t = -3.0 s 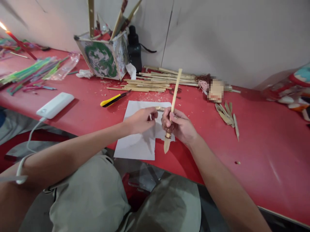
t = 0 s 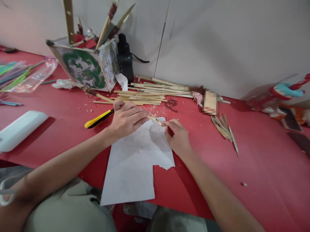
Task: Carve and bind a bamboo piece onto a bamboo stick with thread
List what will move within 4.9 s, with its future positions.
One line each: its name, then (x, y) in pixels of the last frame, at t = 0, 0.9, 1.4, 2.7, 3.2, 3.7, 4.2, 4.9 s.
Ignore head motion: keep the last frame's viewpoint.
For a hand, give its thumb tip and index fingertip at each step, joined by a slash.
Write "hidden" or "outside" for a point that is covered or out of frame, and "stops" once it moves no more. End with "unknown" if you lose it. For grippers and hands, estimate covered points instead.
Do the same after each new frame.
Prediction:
bamboo stick with a thread-bound pointed tip: (121, 106) (122, 109) (129, 112) (125, 110) (126, 112) (126, 113) (127, 116) (129, 117)
small carved bamboo piece: (161, 122) (167, 126) (169, 128) (166, 128) (167, 128) (167, 129) (164, 130) (164, 130)
left hand: (146, 120)/(149, 117) (144, 118)/(146, 116) (145, 119)/(145, 118) (147, 123)/(148, 119) (147, 123)/(147, 120) (149, 125)/(148, 122) (150, 128)/(151, 124) (152, 131)/(157, 125)
right hand: (168, 128)/(162, 123) (173, 128)/(169, 129) (175, 129)/(172, 124) (173, 128)/(170, 124) (175, 128)/(171, 124) (175, 130)/(172, 126) (172, 130)/(167, 126) (170, 131)/(166, 128)

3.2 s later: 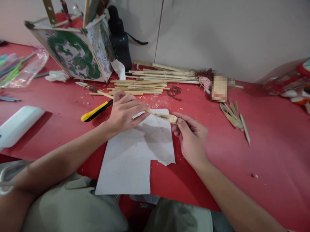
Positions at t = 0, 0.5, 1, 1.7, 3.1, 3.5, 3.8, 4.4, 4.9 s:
bamboo stick with a thread-bound pointed tip: (124, 102) (123, 103) (125, 107) (126, 108) (123, 110) (123, 109) (128, 106) (128, 104) (129, 100)
left hand: (148, 114)/(147, 110) (149, 115)/(148, 112) (150, 118)/(152, 114) (153, 122)/(159, 115) (149, 122)/(155, 119) (151, 120)/(154, 115) (152, 118)/(149, 111) (149, 114)/(148, 113) (144, 110)/(146, 112)
right hand: (178, 118)/(174, 114) (179, 120)/(176, 115) (175, 120)/(170, 116) (173, 121)/(168, 118) (173, 122)/(169, 120) (172, 120)/(168, 117) (173, 117)/(170, 113) (173, 118)/(170, 114) (175, 117)/(173, 114)

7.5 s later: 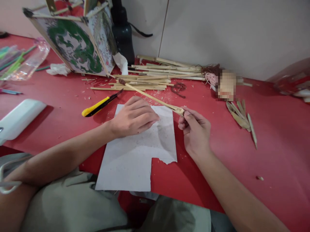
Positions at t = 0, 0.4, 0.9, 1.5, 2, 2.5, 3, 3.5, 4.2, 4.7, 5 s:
bamboo stick with a thread-bound pointed tip: (143, 93) (135, 95) (129, 102) (130, 104) (128, 103) (130, 105) (125, 98) (123, 98) (118, 97) (118, 97) (118, 101)
small carved bamboo piece: (178, 110) (174, 112) (171, 117) (170, 119) (167, 118) (166, 119) (169, 121) (168, 122) (165, 116) (164, 112) (164, 106)
length of dark red thread: (179, 88) (179, 88) (179, 88) (179, 88) (179, 88) (179, 88) (179, 88) (179, 88) (179, 88) (179, 87) (198, 81)
left hand: (153, 120)/(157, 119) (153, 118)/(160, 112) (154, 113)/(157, 108) (154, 115)/(160, 109) (155, 118)/(164, 111) (155, 119)/(164, 111) (153, 115)/(155, 112) (155, 116)/(157, 113) (152, 113)/(153, 110) (151, 109)/(150, 107) (150, 105)/(148, 101)
right hand: (184, 112)/(183, 108) (182, 113)/(179, 108) (179, 117)/(174, 113) (178, 118)/(172, 114) (173, 118)/(168, 113) (172, 119)/(167, 114) (170, 124)/(168, 111) (171, 125)/(163, 117) (189, 115)/(182, 103) (178, 89)/(179, 83) (196, 79)/(196, 78)

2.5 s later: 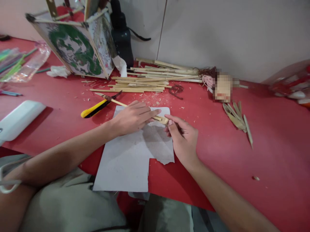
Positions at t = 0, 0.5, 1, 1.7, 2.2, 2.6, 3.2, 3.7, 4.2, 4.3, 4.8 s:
bamboo stick with a thread-bound pointed tip: (128, 106) (123, 99) (121, 100) (116, 98) (116, 98) (116, 103) (99, 109) (127, 178) (142, 161) (145, 157) (145, 160)
small carved bamboo piece: (163, 120) (166, 122) (165, 123) (162, 117) (161, 114) (161, 108) (172, 91) (168, 89) (149, 96) (154, 98) (154, 99)
length of dark red thread: (176, 90) (176, 90) (176, 90) (176, 90) (176, 88) (195, 83) (203, 110) (190, 121) (182, 128) (178, 130) (184, 125)
left hand: (153, 120)/(161, 112) (151, 116)/(153, 113) (152, 117)/(154, 115) (150, 114)/(150, 111) (148, 110)/(148, 108) (147, 106)/(146, 102) (163, 95)/(165, 89) (158, 115)/(164, 124) (165, 126)/(164, 121) (170, 128)/(169, 122) (173, 133)/(171, 127)
right hand: (169, 120)/(165, 115) (167, 125)/(165, 112) (168, 126)/(160, 118) (185, 116)/(179, 104) (176, 91)/(177, 85) (193, 82)/(192, 81) (207, 110)/(206, 103) (191, 117)/(196, 109) (185, 125)/(188, 113) (185, 128)/(187, 114) (198, 114)/(204, 109)

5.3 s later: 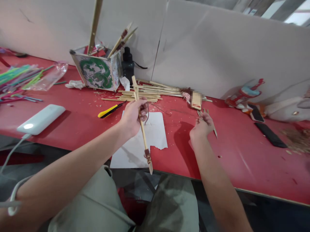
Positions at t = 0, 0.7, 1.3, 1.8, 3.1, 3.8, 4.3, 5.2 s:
bamboo stick with a thread-bound pointed tip: (143, 129) (146, 138) (145, 130) (141, 128) (157, 148) (155, 143) (154, 138) (154, 137)
small carved bamboo piece: (135, 86) (154, 99) (135, 82) (128, 78) (164, 109) (168, 107) (176, 108) (176, 108)
length of dark red thread: (167, 111) (161, 130) (183, 124) (178, 121) (180, 119) stops
left hand: (148, 103)/(145, 100) (169, 119)/(162, 118) (157, 98)/(147, 102) (150, 94)/(141, 101) (165, 124)/(169, 125) (162, 119)/(166, 124) (165, 121)/(162, 123) (166, 116)/(166, 124)
right hand: (199, 115)/(203, 114) (170, 127)/(162, 116) (184, 112)/(186, 115) (195, 118)/(209, 108) (171, 123)/(169, 126) (167, 124)/(166, 127) (168, 123)/(166, 126) (167, 127)/(166, 127)

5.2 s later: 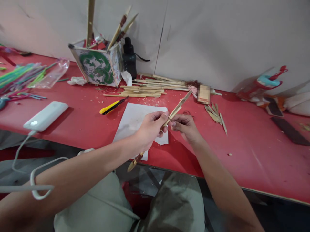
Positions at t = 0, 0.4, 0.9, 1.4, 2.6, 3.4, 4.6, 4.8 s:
small carved bamboo piece: (182, 102) (182, 103) (183, 104) (186, 107) (188, 108) (175, 93) (185, 103) (185, 105)
length of dark red thread: (186, 114) (177, 121) (177, 123) (177, 122) hidden (169, 113) (173, 119) (174, 120)
left hand: (170, 111)/(170, 120) (169, 113)/(171, 120) (173, 116)/(175, 121) (174, 118)/(178, 122) (175, 122)/(176, 123) (168, 113)/(168, 113) (171, 119)/(174, 120) (173, 121)/(173, 120)
right hand: (171, 123)/(170, 123) (181, 116)/(175, 119) (174, 117)/(175, 117) (177, 116)/(179, 118) (177, 117)/(180, 118) (174, 118)/(174, 120) (177, 118)/(174, 113) (177, 118)/(174, 114)

